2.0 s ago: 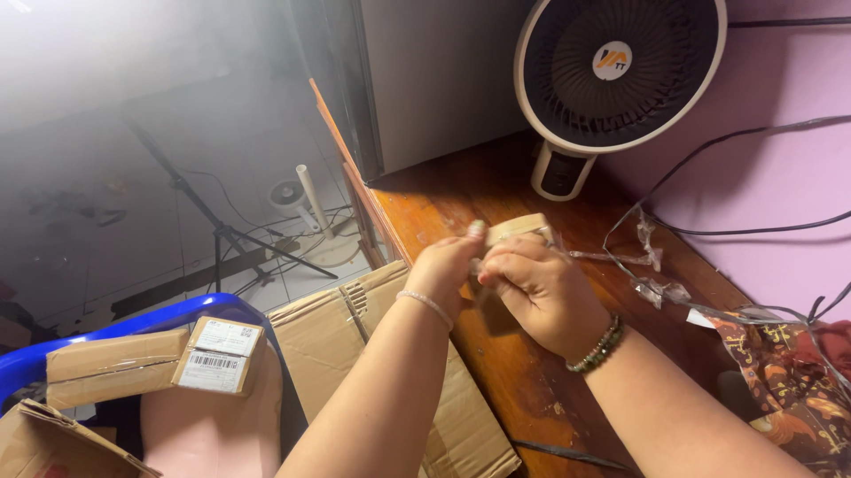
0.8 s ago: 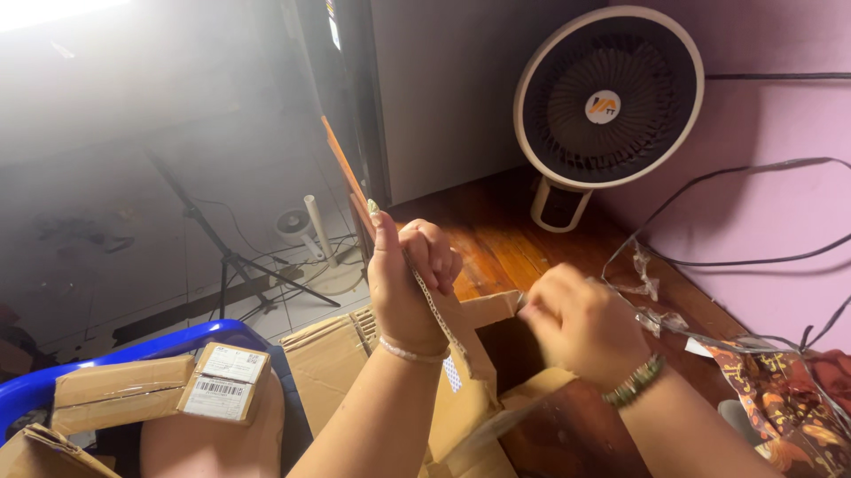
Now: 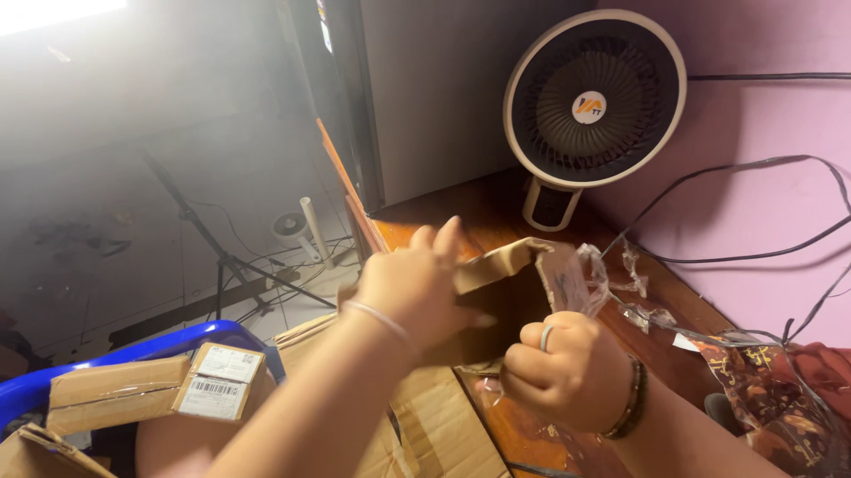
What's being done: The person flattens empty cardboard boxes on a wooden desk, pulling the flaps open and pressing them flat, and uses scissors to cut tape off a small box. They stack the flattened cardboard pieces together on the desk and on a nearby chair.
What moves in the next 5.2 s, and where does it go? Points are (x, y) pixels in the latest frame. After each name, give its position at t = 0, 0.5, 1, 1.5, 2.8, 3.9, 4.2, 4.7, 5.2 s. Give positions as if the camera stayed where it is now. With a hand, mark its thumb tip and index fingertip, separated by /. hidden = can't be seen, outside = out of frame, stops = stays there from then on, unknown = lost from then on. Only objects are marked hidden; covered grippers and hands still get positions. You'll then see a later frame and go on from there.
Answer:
small brown cardboard box with green logo: (495, 303) (446, 273) (461, 279) (475, 280) (524, 264) (504, 274) (496, 270) (494, 280) (504, 279)
strip of clear packing tape: (593, 276) (585, 279) (687, 265) (676, 273) hidden hidden hidden hidden hidden
left hand: (488, 307)/(476, 240) (390, 234)/(390, 228) (372, 245)/(375, 238) (384, 250)/(390, 247) (428, 227)/(456, 228) (524, 330)/(490, 266) (582, 334)/(555, 273) (501, 302)/(503, 284) (514, 315)/(521, 299)
right hand: (516, 391)/(526, 379) (623, 269)/(620, 280) (700, 282)/(697, 260) (678, 295)/(685, 279) (598, 218)/(560, 225) (574, 348)/(592, 319) outside unknown

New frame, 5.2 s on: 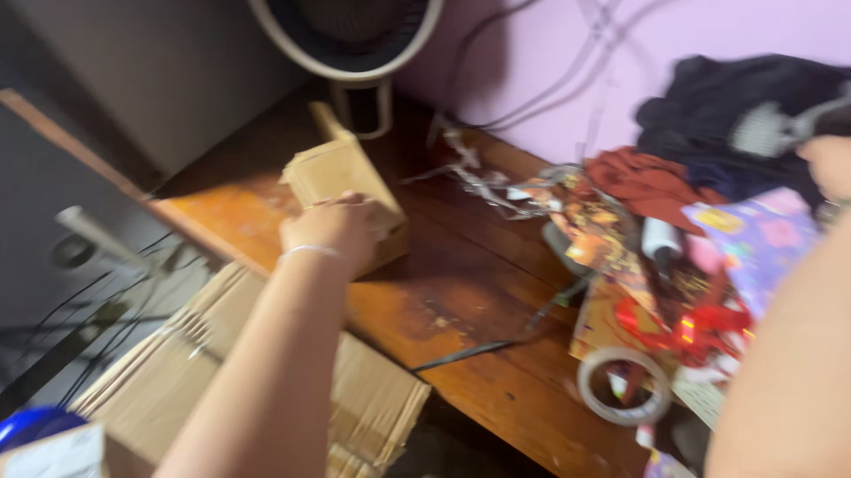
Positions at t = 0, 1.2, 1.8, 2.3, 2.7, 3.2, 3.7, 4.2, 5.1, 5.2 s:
small brown cardboard box with green logo: (346, 202) (353, 201) (356, 202) (362, 204) (364, 203) (358, 200) (357, 200) (289, 164) (266, 175) (270, 174)
scissors with black and green handles: hidden (428, 188) (442, 247) (451, 212) (459, 199) (461, 192) (440, 208) (393, 151) (373, 156) (375, 155)
left hand: (370, 233)/(372, 214) (366, 234)/(349, 183) (335, 238)/(334, 175) (342, 244)/(340, 186) (359, 251)/(341, 188) (354, 248)/(337, 183) (354, 247)/(336, 187) (388, 233)/(353, 223) (232, 173)/(171, 129) (262, 183)/(200, 147)
right hand: (800, 157)/(823, 153) (440, 223)/(430, 202) (448, 233)/(460, 277) (458, 214)/(493, 238) (481, 198)/(503, 212) (483, 196)/(503, 202) (464, 210)/(488, 217) (383, 185)/(409, 171) (355, 181)/(369, 175) (355, 178)/(372, 169)

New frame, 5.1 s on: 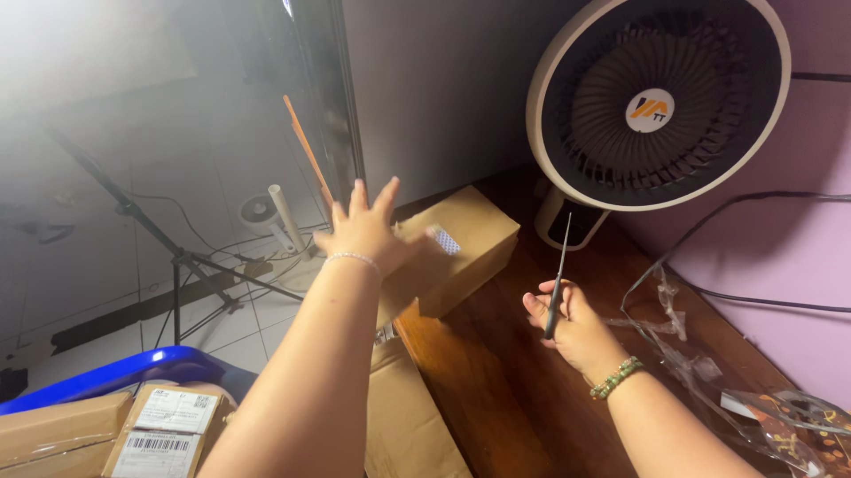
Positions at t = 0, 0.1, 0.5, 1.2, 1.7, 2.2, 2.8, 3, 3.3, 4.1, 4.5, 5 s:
small brown cardboard box with green logo: (452, 255) (455, 256) (534, 264) (579, 279) (511, 285) (516, 287) (517, 292) (520, 293) (519, 296) (520, 297) (496, 272) (493, 262)
scissors with black and green handles: (560, 276) (561, 275) (659, 266) (670, 366) (653, 295) (639, 329) (631, 319) (590, 334) (572, 347) (655, 358) (611, 331) (604, 295)
left hand: (425, 243)/(395, 186) (447, 265)/(408, 207) (502, 311)/(479, 237) (592, 302)/(575, 247) (513, 325)/(513, 268) (506, 320)/(512, 258) (511, 330)/(518, 268) (510, 326)/(519, 271) (508, 328)/(519, 275) (519, 332)/(518, 274) (531, 346)/(488, 283) (500, 270)/(490, 241)
right hand: (532, 296)/(543, 288) (533, 292)/(548, 282) (580, 279)/(619, 271) (586, 367)/(633, 353) (616, 340)/(623, 330) (686, 380)/(656, 332) (671, 356)/(640, 323) (627, 366)/(604, 339) (605, 389)/(595, 360) (662, 421)/(678, 393) (591, 340)/(589, 352) (570, 293)/(574, 294)

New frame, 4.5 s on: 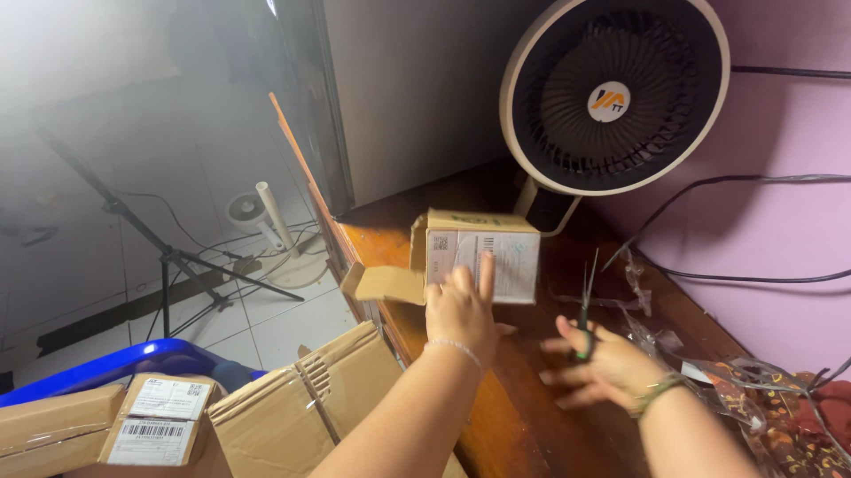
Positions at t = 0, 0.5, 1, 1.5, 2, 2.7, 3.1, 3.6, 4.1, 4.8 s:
small brown cardboard box with green logo: (476, 259) (473, 249) (492, 224) (487, 242) (472, 275) (484, 282) (485, 285) (489, 288) (490, 290) (505, 290)
scissors with black and green handles: (585, 312) (579, 278) (643, 288) (611, 306) (543, 268) (582, 345) (589, 337) (533, 300) (532, 294) (586, 360)
left hand: (510, 327)/(469, 269) (479, 256)/(470, 229) (460, 249)/(427, 213) (479, 253)/(434, 223) (506, 309)/(442, 218) (480, 320)/(458, 238) (478, 321)/(460, 237) (509, 301)/(467, 235) (501, 303)/(465, 240) (485, 287)/(490, 250)
right hand: (566, 320)/(566, 333) (546, 277)/(552, 279) (562, 278)/(594, 256) (541, 303)/(549, 256) (507, 310)/(530, 276) (598, 351)/(582, 390) (607, 340)/(591, 398) (541, 303)/(538, 355) (537, 293)/(532, 338) (593, 388)/(581, 373)

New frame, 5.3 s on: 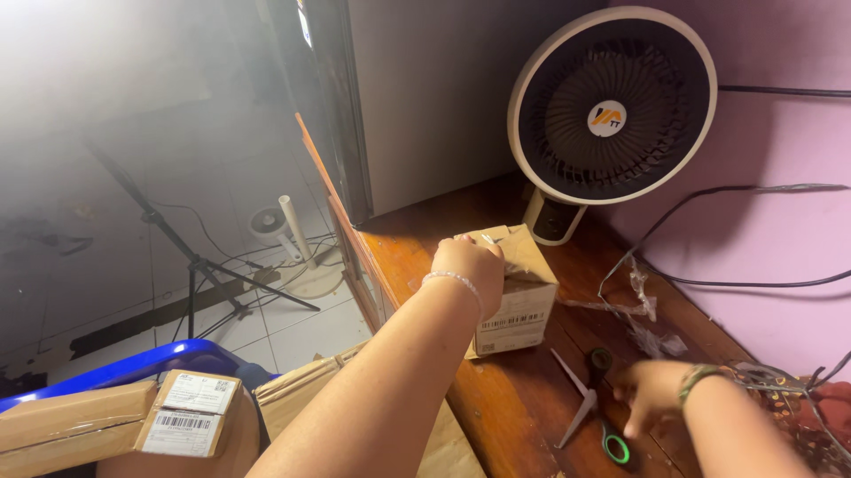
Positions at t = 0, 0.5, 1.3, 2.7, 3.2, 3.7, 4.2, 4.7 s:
small brown cardboard box with green logo: (508, 289) (507, 295) (505, 299) (505, 318) (509, 342) (510, 341) (500, 342) (491, 320)
scissors with black and green handles: (592, 396) (592, 396) (592, 396) (592, 396) (592, 396) (592, 396) (605, 424) (610, 393)
left hand: (479, 290)/(485, 242) (491, 296)/(492, 258) (490, 301)/(494, 252) (493, 290)/(494, 281) (491, 313)/(493, 274) (490, 300)/(512, 271) (470, 318)/(511, 287) (473, 307)/(477, 273)
right hand: (629, 428)/(628, 379) (515, 300)/(540, 240) (522, 309)/(510, 284) (540, 298)/(532, 284) (544, 314)/(546, 322) (590, 384)/(585, 347) (615, 449)/(597, 386) (625, 406)/(637, 386)

